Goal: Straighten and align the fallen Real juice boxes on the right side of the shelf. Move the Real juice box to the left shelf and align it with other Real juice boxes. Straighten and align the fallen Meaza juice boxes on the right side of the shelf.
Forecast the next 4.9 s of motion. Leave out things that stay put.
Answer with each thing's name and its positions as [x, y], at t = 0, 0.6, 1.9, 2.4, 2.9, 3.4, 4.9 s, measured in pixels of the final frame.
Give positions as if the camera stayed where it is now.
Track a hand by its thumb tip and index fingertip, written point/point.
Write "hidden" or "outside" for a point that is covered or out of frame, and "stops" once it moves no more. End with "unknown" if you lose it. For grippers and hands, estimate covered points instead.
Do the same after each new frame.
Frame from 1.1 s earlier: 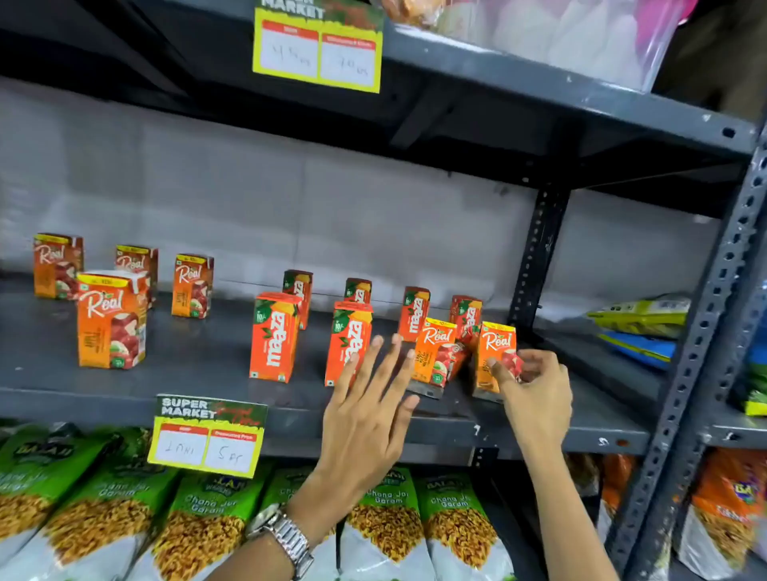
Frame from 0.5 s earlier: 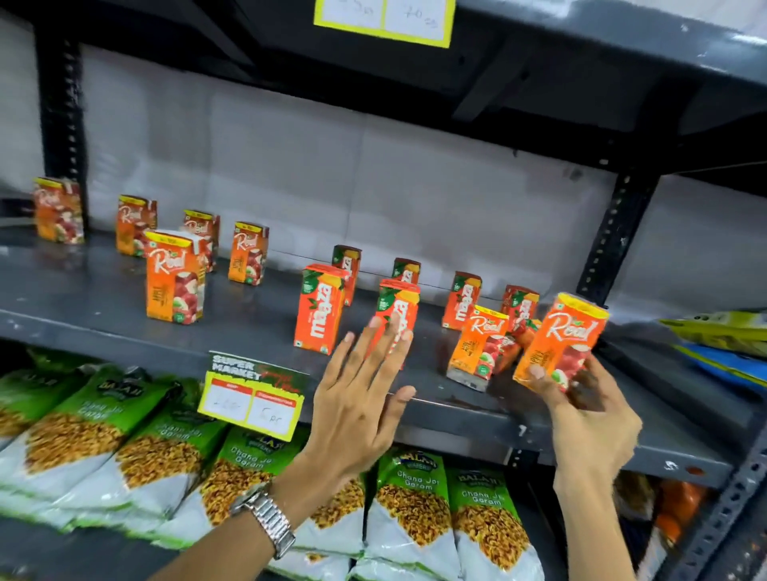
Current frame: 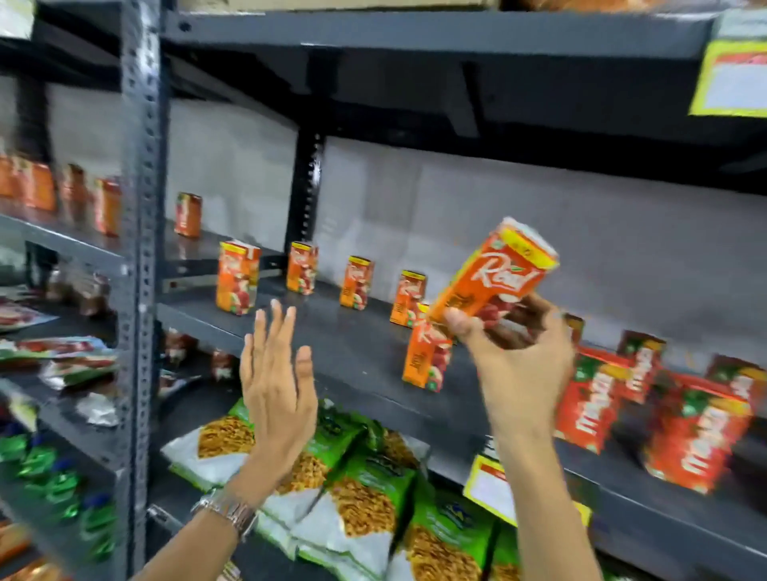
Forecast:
orange Real juice box: [491, 278] [308, 293] [311, 297] [311, 297] [311, 297] [311, 297] hidden
orange Real juice box: hidden hidden outside outside [374, 270] [357, 316] hidden
left hand: [303, 341]/[291, 306] [257, 322]/[244, 299] [668, 530]/[666, 485] [640, 490]/[648, 438] [286, 355]/[291, 328] [299, 361]/[302, 334] outside
right hand: [448, 314]/[503, 291] [291, 312]/[334, 290] outside outside [361, 301]/[399, 265] [348, 337]/[378, 311] outside

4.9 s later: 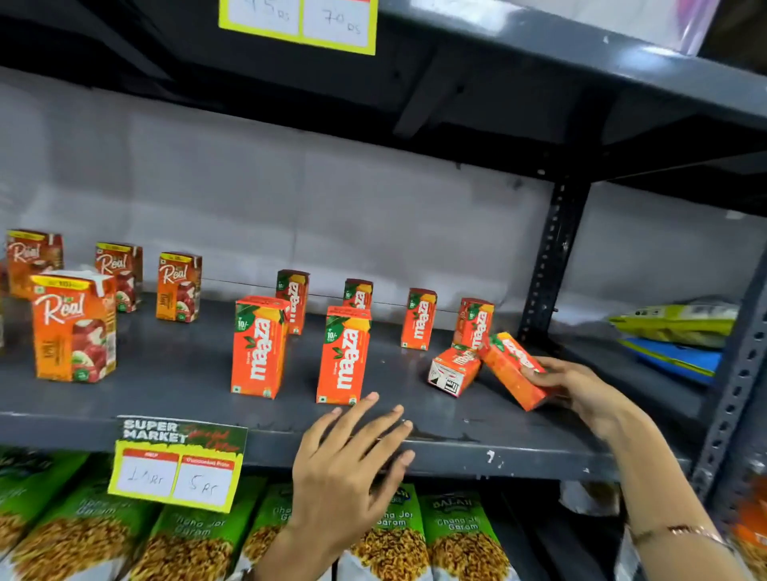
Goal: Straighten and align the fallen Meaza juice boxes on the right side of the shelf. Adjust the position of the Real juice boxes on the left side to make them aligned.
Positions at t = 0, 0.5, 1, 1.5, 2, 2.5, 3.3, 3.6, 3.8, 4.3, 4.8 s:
red-orange Maaza juice box: [515, 369] [441, 356] [423, 363] [423, 363] [423, 363] [422, 358] [437, 367] [437, 367] [439, 367] [419, 364] hidden
red-orange Maaza juice box: [454, 369] [454, 369] [454, 369] [458, 363] [501, 369] [497, 366] [517, 373] [515, 373] [514, 372] [493, 378] hidden
left hand: [407, 449]/[409, 424] [397, 447]/[397, 413] [387, 446]/[388, 411] [390, 449]/[389, 414] [399, 451]/[402, 419] [435, 400]/[392, 338] [453, 405]/[429, 359] [453, 407]/[429, 357] [453, 408]/[424, 358] [231, 389]/[225, 345] outside
right hand: [523, 381]/[514, 362] [434, 374]/[460, 342] [480, 341]/[502, 328] [451, 360]/[471, 339] [499, 383]/[516, 330] [480, 408]/[496, 354] [504, 406]/[519, 363] [503, 409]/[521, 364] [498, 409]/[515, 363] [407, 395]/[436, 364] outside

